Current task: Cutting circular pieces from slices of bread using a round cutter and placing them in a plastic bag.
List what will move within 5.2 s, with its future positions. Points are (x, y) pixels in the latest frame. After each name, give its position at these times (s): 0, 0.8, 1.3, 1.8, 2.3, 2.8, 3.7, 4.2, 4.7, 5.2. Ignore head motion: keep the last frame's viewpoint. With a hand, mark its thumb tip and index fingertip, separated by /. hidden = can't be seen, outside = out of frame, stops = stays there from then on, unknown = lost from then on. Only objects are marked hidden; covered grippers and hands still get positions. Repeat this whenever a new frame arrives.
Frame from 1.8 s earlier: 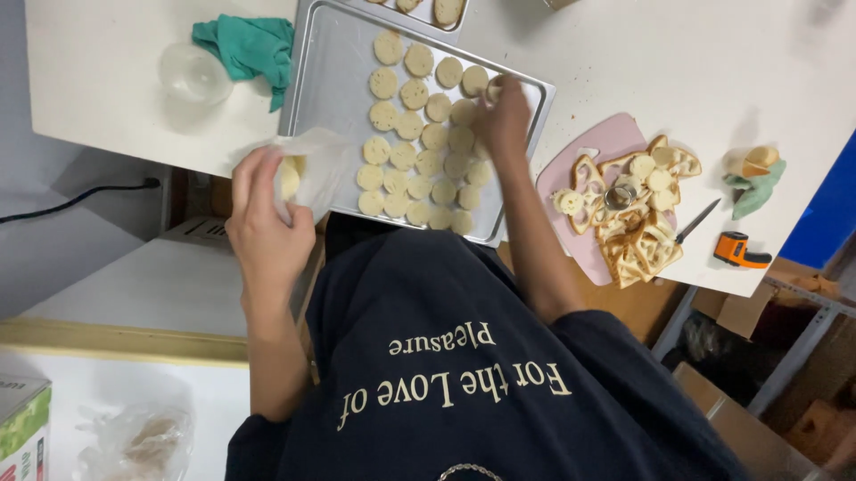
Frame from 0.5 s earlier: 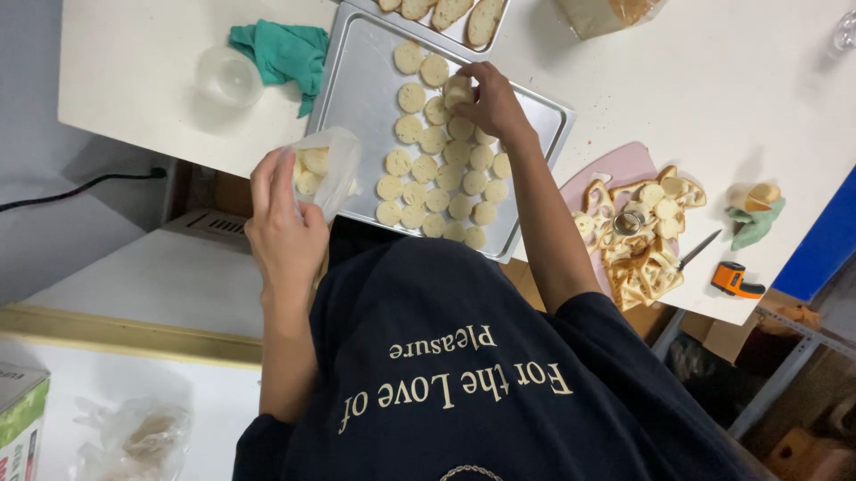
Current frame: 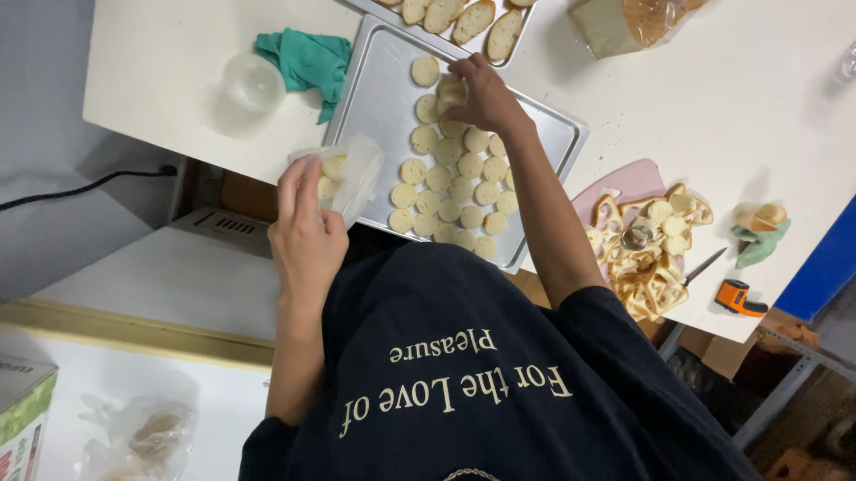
stack of bread rounds: (451, 94) (417, 93) (427, 103) (332, 184) hidden hidden hidden hidden hidden hidden
stack of bread rounds: hidden hidden hidden (524, 166) (524, 166) (527, 166) (491, 176) (497, 157) (487, 152) hidden
left hand: (319, 209)/(316, 159) (319, 207)/(318, 157) (329, 209)/(323, 154) (337, 212)/(314, 149) (329, 220)/(307, 155) (330, 217)/(320, 158) (326, 216)/(312, 156) (325, 214)/(314, 154) (329, 218)/(320, 156) (332, 219)/(312, 156)
right hand: (447, 115)/(451, 72) (411, 120)/(407, 72) (413, 115)/(425, 89) (329, 192)/(328, 161) (419, 177)/(413, 154) (526, 173)/(539, 152) (477, 184)/(501, 154) (488, 176)/(498, 126) (471, 173)/(477, 131) (368, 187)/(366, 153)

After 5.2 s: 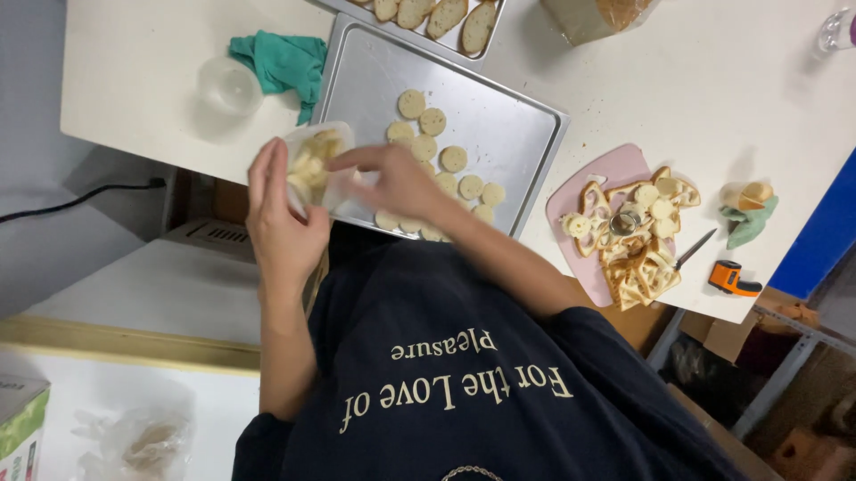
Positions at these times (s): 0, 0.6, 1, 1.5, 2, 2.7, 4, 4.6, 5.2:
translucent plastic bag: (318, 162) (316, 158) (312, 156) (316, 156) (301, 149) (333, 158) (337, 154) (325, 155) (331, 147)
stack of bread rounds: hidden (436, 122) (427, 152) (401, 138) (327, 162) hidden hidden hidden hidden
stack of bread rounds: hidden hidden hidden hidden hidden (462, 159) (471, 188) (340, 162) hidden
left hand: (310, 204)/(284, 139) (302, 205)/(285, 155) (297, 202)/(282, 153) (300, 201)/(286, 152) (310, 203)/(291, 147) (313, 197)/(297, 147) (316, 193)/(305, 143) (325, 194)/(317, 135) (310, 185)/(297, 135)
right hand: (347, 173)/(344, 138) (438, 132)/(432, 100) (432, 166)/(423, 126) (410, 165)/(389, 118) (333, 185)/(321, 140) (463, 177)/(451, 150) (471, 210)/(460, 167) (342, 186)/(341, 129) (411, 171)/(395, 153)

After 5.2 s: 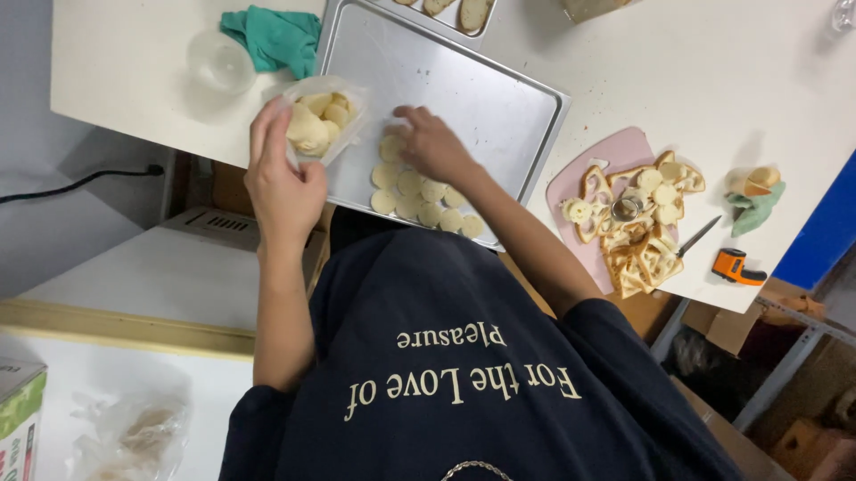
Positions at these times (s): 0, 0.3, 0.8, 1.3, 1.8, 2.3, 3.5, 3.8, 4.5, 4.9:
translucent plastic bag: (321, 120) (319, 117) (318, 119) (317, 116) (317, 117) (315, 119) (413, 75) (480, 78) (446, 115) (489, 116)
stack of bread rounds: (395, 142) (411, 143) (451, 176) (459, 196) (453, 194) (453, 189) hidden hidden hidden hidden
left hand: (299, 161)/(285, 106) (296, 160)/(279, 105) (293, 159)/(275, 103) (294, 158)/(278, 102) (301, 161)/(287, 105) (302, 164)/(288, 106) (295, 57)/outside (439, 157)/(443, 47) (408, 97)/(408, 92) (487, 130)/(491, 122)
right hand: (407, 150)/(390, 131) (414, 151)/(412, 133) (451, 183)/(440, 148) (459, 211)/(453, 172) (453, 207)/(448, 175) (450, 205)/(449, 170) (506, 20)/(493, 25) unknown

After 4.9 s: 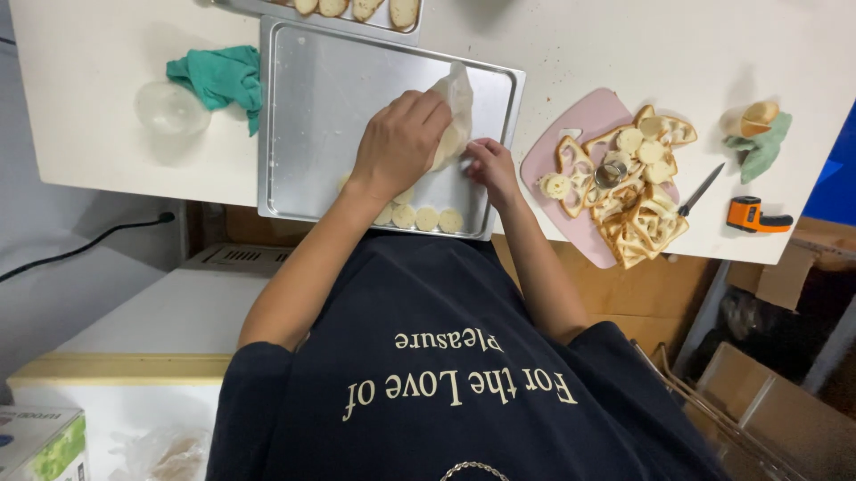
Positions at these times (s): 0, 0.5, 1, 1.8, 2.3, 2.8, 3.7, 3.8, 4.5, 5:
translucent plastic bag: (449, 114) (441, 107) (273, 119) (265, 123) stops
stack of bread rounds: hidden hidden hidden (515, 87) (501, 100) (486, 170) (477, 167) (480, 167) (469, 170) (463, 179)
round bread piece: hidden hidden (379, 37) (392, 51) (409, 88) (460, 132) hidden hidden hidden hidden
left hand: (440, 128)/(441, 120) (441, 126)/(435, 120) (196, 120)/(202, 127) (387, 67)/(390, 32) (418, 95)/(408, 70) (450, 162)/(461, 140) (483, 193)/(482, 146) (479, 192)/(478, 144) (480, 192)/(463, 154) (481, 200)/(473, 166)
right hand: (474, 144)/(471, 147) (477, 125)/(468, 126) (497, 107)/(500, 98) (509, 96)/(518, 68) (497, 114)/(501, 85) (482, 186)/(482, 156) (487, 164)/(471, 158) (469, 177)/(468, 155) (489, 153)/(464, 147) (470, 172)/(452, 156)

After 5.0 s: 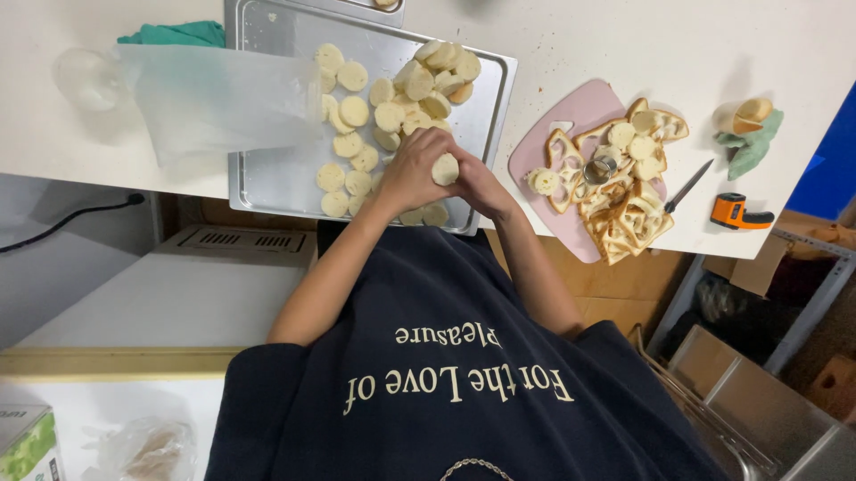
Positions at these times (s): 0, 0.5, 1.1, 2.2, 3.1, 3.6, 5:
translucent plastic bag: (223, 102) (218, 99) (233, 108) (261, 117) (296, 154) (316, 153) (244, 140)
stack of bread rounds: (445, 168) (432, 132) (322, 94) hidden (256, 139) (264, 131) (262, 95)
left hand: (463, 191)/(456, 155) (314, 120)/(298, 103) (294, 132)/(291, 110) (319, 154)/(311, 147) (327, 208)/(330, 196) (300, 176)/(314, 188) (252, 171)/(199, 152)
right hand: (453, 161)/(434, 143) (448, 139)/(427, 119) (322, 119)/(323, 70) (306, 135)/(293, 82) (283, 158)/(262, 113) (295, 176)/(284, 126) (345, 75)/(328, 42)

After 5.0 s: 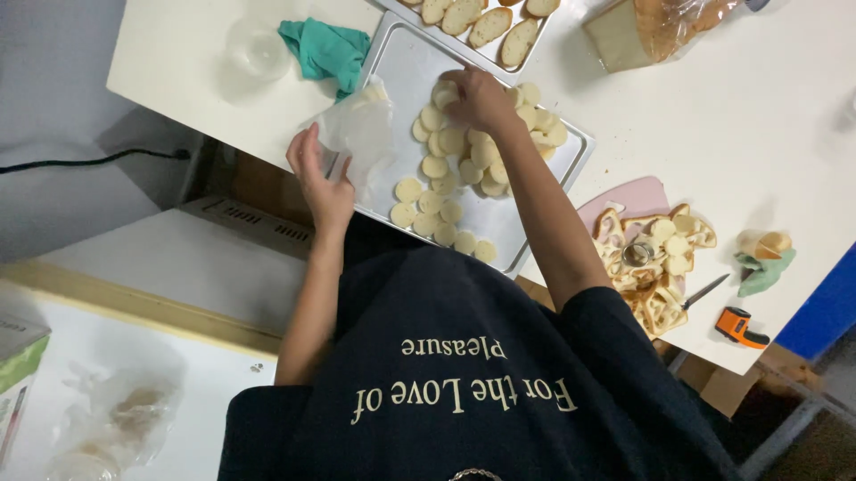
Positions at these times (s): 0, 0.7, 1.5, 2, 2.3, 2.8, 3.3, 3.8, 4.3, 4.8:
translucent plastic bag: (354, 131) (341, 126) (347, 115) stops
stack of bread rounds: (447, 95) (446, 132) (443, 170) (459, 169) (459, 169) (461, 172) (462, 176) (470, 171) (468, 177) (450, 172)
left hand: (346, 158)/(312, 127) (335, 151)/(325, 132) (411, 136)/(450, 144) (446, 133)/(469, 150) (449, 134)/(470, 145) (445, 129)/(474, 149) (445, 135)/(469, 149) (468, 160)/(476, 148) (474, 165)/(479, 152) (312, 135)/(285, 111)
right hand: (449, 108)/(447, 77) (448, 137)/(440, 104) (449, 193)/(444, 151) (462, 196)/(472, 141) (464, 192)/(475, 154) (467, 196)/(473, 159) (465, 198)/(465, 152) (467, 197)/(474, 146) (471, 200)/(472, 152) (446, 196)/(452, 151)

